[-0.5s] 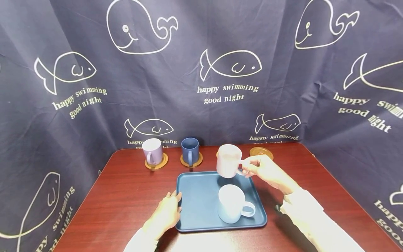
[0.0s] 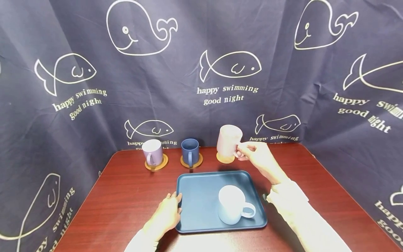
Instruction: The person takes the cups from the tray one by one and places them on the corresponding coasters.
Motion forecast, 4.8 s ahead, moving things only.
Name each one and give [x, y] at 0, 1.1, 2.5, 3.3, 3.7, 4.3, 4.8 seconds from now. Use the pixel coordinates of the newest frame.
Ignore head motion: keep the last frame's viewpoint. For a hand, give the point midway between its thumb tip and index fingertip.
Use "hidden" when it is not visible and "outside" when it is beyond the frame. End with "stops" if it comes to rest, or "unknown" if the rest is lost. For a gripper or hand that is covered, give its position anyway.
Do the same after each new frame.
right hand: [241, 149] [232, 151] [229, 156] stops

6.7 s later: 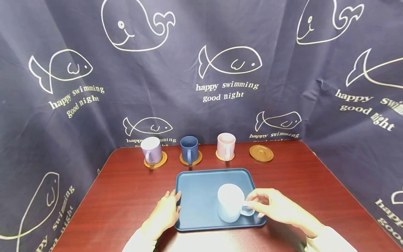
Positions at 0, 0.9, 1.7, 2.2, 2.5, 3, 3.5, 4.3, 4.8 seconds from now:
light blue mug: [231, 203] [231, 203] [231, 203] [231, 203] [231, 203] [230, 203] [230, 198] [237, 171] [248, 150]
right hand: [252, 206] [250, 210] [250, 212] [250, 213] [251, 213] [251, 213] [250, 207] [253, 182] [262, 160]

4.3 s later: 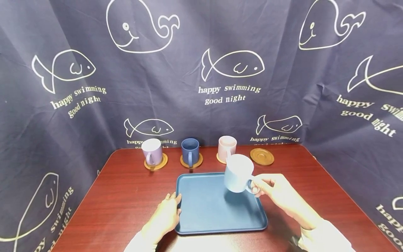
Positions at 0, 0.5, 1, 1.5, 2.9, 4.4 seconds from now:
light blue mug: [239, 174] [250, 153] [264, 138] [270, 136] [264, 146] [264, 148]
right hand: [255, 185] [264, 163] [276, 148] [280, 144] [272, 150] [271, 155]

